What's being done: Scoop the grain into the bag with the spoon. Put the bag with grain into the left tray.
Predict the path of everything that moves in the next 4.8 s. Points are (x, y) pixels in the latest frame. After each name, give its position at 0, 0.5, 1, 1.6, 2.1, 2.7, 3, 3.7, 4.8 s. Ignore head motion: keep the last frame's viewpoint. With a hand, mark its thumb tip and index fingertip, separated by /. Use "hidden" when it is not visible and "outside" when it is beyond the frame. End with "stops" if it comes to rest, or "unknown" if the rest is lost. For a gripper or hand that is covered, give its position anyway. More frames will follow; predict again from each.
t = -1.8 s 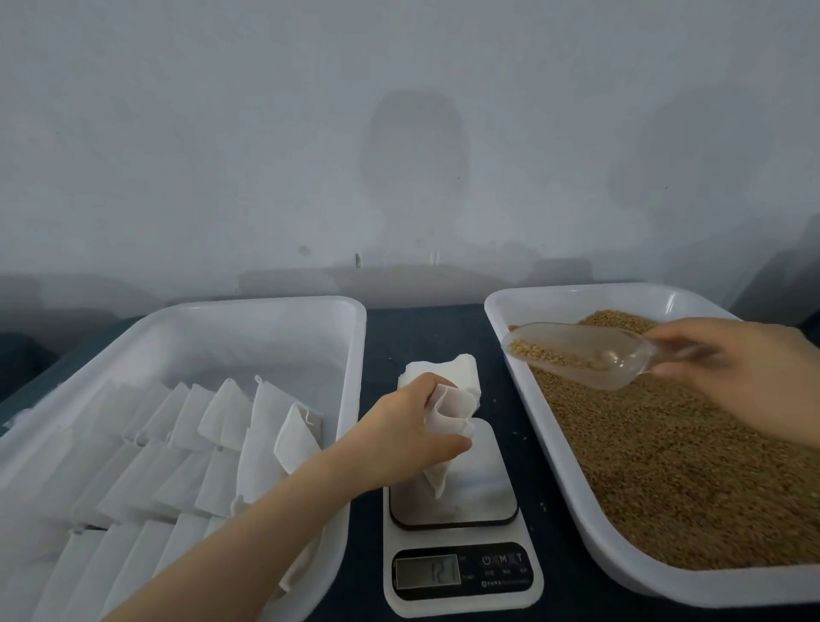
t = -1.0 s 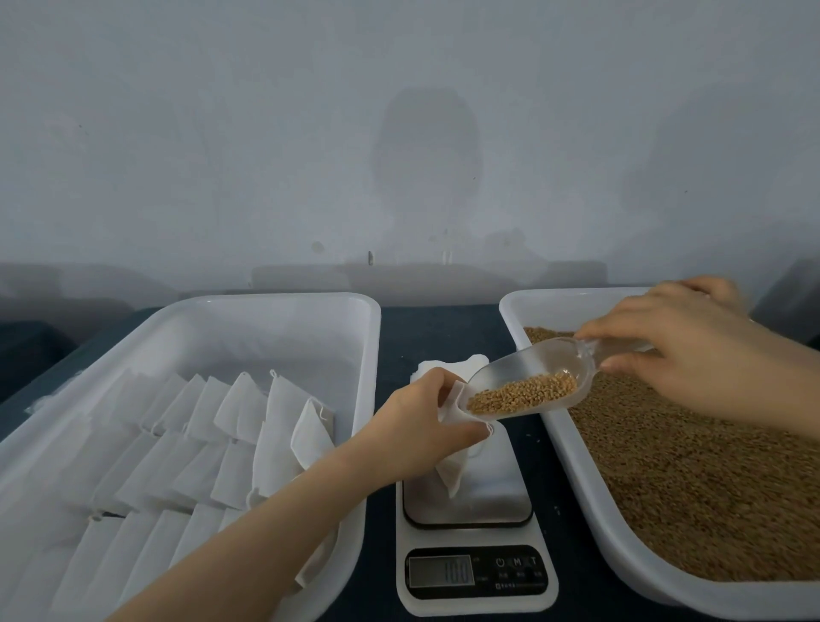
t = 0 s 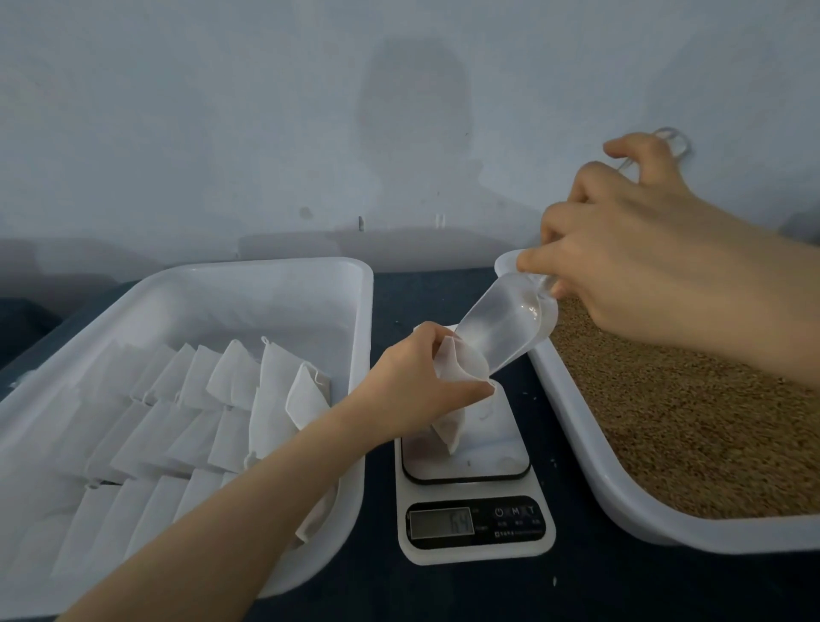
clear plastic scoop: (525, 312) (544, 323) (644, 327) (633, 367) (646, 371) stops
small white drawstring bag: (455, 391) (455, 401) (477, 394) (476, 401) (470, 383) (465, 394) (466, 392) (465, 392) (443, 332)
left hand: (493, 382)/(460, 335) (454, 362)/(454, 365) (456, 359)/(445, 367) (456, 362)/(453, 369) (438, 356)/(435, 357) (463, 386)/(457, 362) (467, 383)/(455, 362) (467, 382)/(454, 351) (425, 320)/(429, 339)
right hand: (571, 267)/(533, 272) (597, 314)/(570, 293) (657, 352)/(670, 356) (646, 362)/(659, 338) (475, 350)/(478, 348) (474, 378)/(478, 369) (472, 373)/(478, 367) (473, 370)/(475, 362) (494, 331)/(493, 324)

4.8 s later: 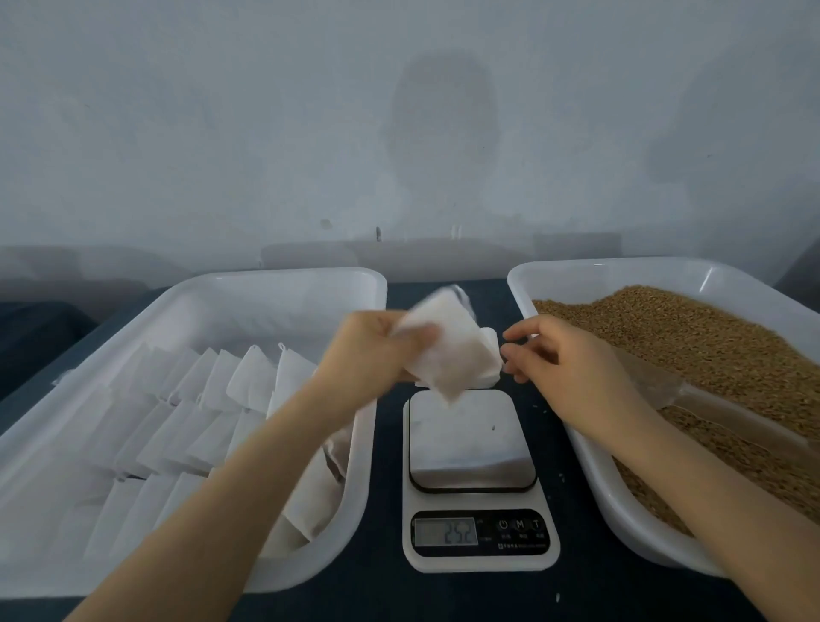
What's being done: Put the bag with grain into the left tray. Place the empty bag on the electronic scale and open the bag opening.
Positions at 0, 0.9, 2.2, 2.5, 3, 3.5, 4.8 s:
small white drawstring bag: (448, 344) (336, 366) (330, 363) stops
small white drawstring bag: hidden (471, 348) (469, 331) (467, 334) (465, 328) (471, 294) (492, 373)
left hand: (433, 331)/(437, 350) (324, 326)/(308, 313) (435, 326)/(448, 317) (437, 333)/(443, 344) (443, 308)/(430, 304) (477, 307)/(462, 326) (497, 398)/(488, 372)
right hand: (501, 344)/(500, 337) (535, 322)/(527, 320) (543, 323)/(526, 317) (545, 329)/(527, 322) (514, 312)/(488, 283) (488, 288)/(481, 292) (470, 382)/(486, 354)

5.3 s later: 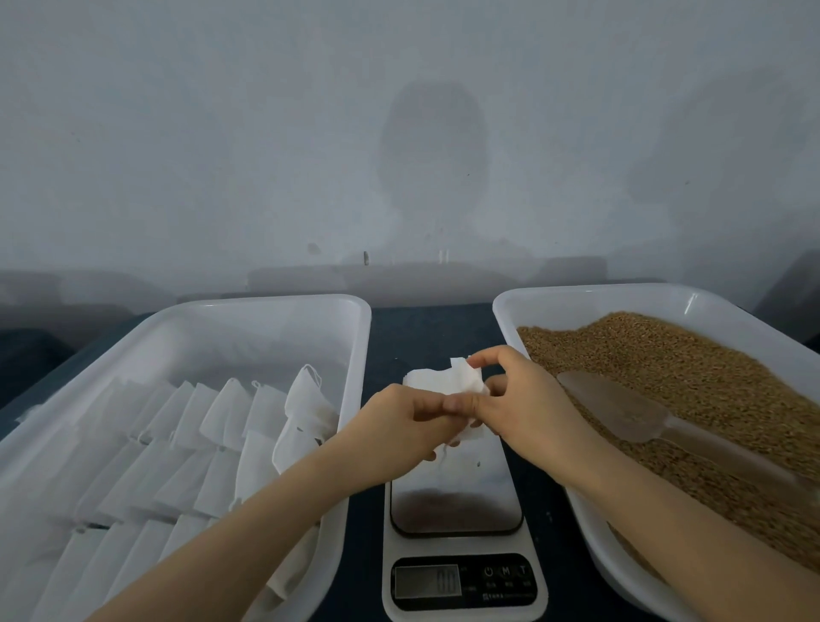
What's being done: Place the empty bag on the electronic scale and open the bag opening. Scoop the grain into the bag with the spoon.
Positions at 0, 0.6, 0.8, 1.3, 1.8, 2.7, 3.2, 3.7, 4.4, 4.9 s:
clear plastic scoop: (643, 417) (643, 417) (643, 417) (643, 417) (643, 417) (643, 417) (643, 417) (629, 383) (577, 370) (628, 374)
small white drawstring bag: (461, 413) (453, 394) (449, 386) (442, 380) (454, 371) (467, 407) (458, 430) (457, 420) (458, 421) (460, 427)
left hand: (462, 409)/(476, 415) (436, 394)/(434, 393) (435, 381)/(435, 389) (468, 398)/(458, 407) (398, 347)/(385, 328) (494, 429)/(480, 346) (487, 442)/(471, 373) (483, 436)/(465, 366) (484, 435)/(465, 365) (487, 446)/(473, 374)
right hand: (437, 398)/(462, 361) (452, 385)/(479, 363) (453, 385)/(451, 388) (464, 376)/(448, 391) (465, 379)/(466, 383) (467, 382)/(467, 400) (628, 362)/(628, 346) (648, 388)/(674, 398) (589, 379)/(590, 377) (654, 388)/(649, 375)

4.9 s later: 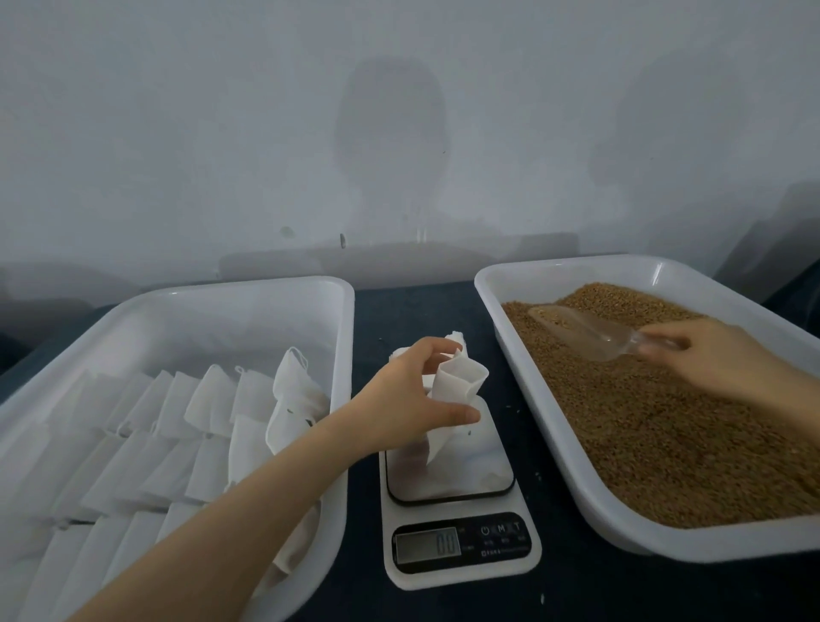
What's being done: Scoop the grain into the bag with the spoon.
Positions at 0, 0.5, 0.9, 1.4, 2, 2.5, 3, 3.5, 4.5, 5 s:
clear plastic scoop: (607, 340) (638, 334) (589, 352) (558, 362) (535, 355) (511, 347) (480, 335) (561, 281) (585, 336) (587, 352)
left hand: (479, 414)/(462, 346) (483, 411)/(462, 345) (482, 413)/(462, 345) (482, 409)/(467, 347) (491, 411)/(473, 357) (492, 409)/(474, 362) (480, 404)/(457, 358) stops
right hand: (631, 352)/(625, 340) (669, 349)/(655, 318) (636, 360)/(609, 329) (607, 358)/(577, 348) (574, 335)/(540, 319) (557, 315)/(529, 313) (524, 290)/(505, 295) (615, 257)/(590, 246) (617, 335)/(597, 324) (608, 344)/(597, 353)

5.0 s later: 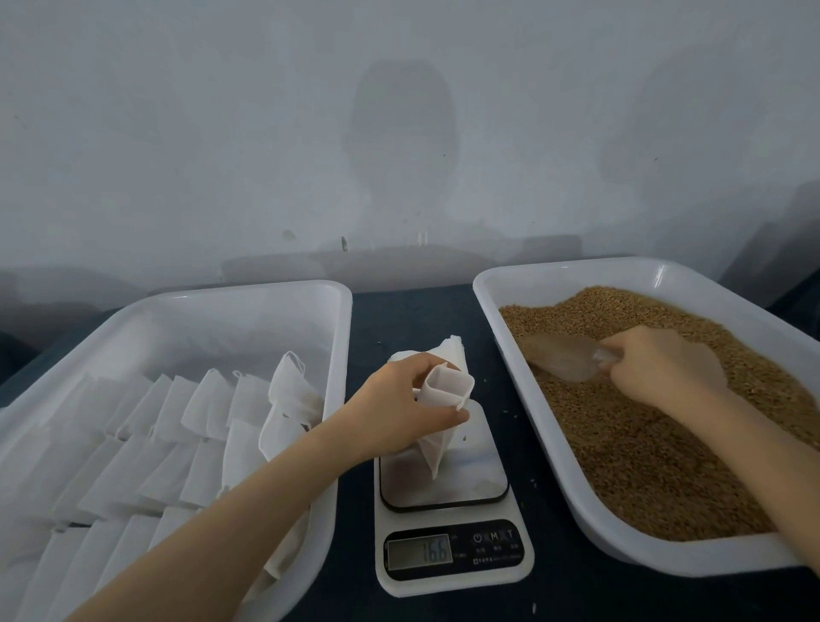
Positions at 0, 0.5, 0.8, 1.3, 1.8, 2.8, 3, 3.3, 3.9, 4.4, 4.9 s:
clear plastic scoop: (579, 358) (598, 352) (592, 353) (587, 341) (572, 330) (545, 331) (540, 334) (536, 334) (525, 333) (510, 326) (557, 290)
right hand: (606, 348)/(595, 357) (624, 345)/(615, 353) (610, 347)/(605, 342) (606, 351)/(607, 336) (591, 342)/(588, 322) (593, 319)/(561, 300) (591, 308)/(560, 296) (585, 308)/(554, 296) (570, 308)/(536, 294) (576, 292)/(532, 280) (592, 303)/(598, 304)

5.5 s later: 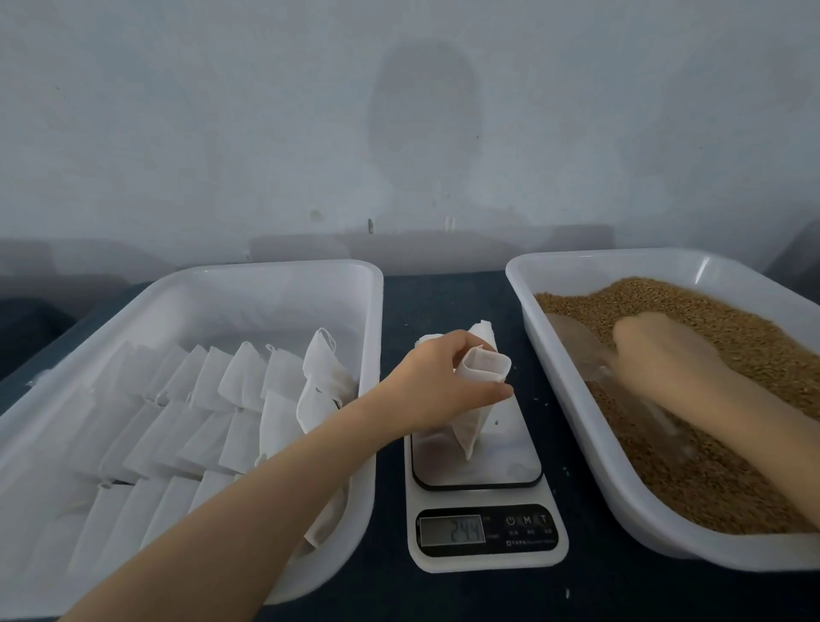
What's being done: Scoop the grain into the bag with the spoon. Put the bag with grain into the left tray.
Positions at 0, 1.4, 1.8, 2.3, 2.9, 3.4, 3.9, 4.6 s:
clear plastic scoop: (592, 359) (590, 333) (590, 333) (590, 333) (590, 333) (590, 333) (590, 333) hidden
small white drawstring bag: (477, 394) (472, 383) (472, 382) (472, 382) (473, 386) (468, 399) (466, 399) (338, 328)
left hand: (511, 383)/(492, 351) (445, 363)/(441, 366) (445, 367)/(442, 365) (440, 366)/(443, 361) (469, 389)/(447, 378) (453, 375)/(432, 387) (466, 373)/(436, 403) (319, 324)/(322, 336)
right hand: (596, 338)/(610, 348) (498, 362)/(475, 339) (501, 361)/(474, 327) (503, 360)/(474, 325) (480, 386)/(470, 348) (490, 366)/(493, 376) (479, 380)/(476, 376) (512, 334)/(500, 324)

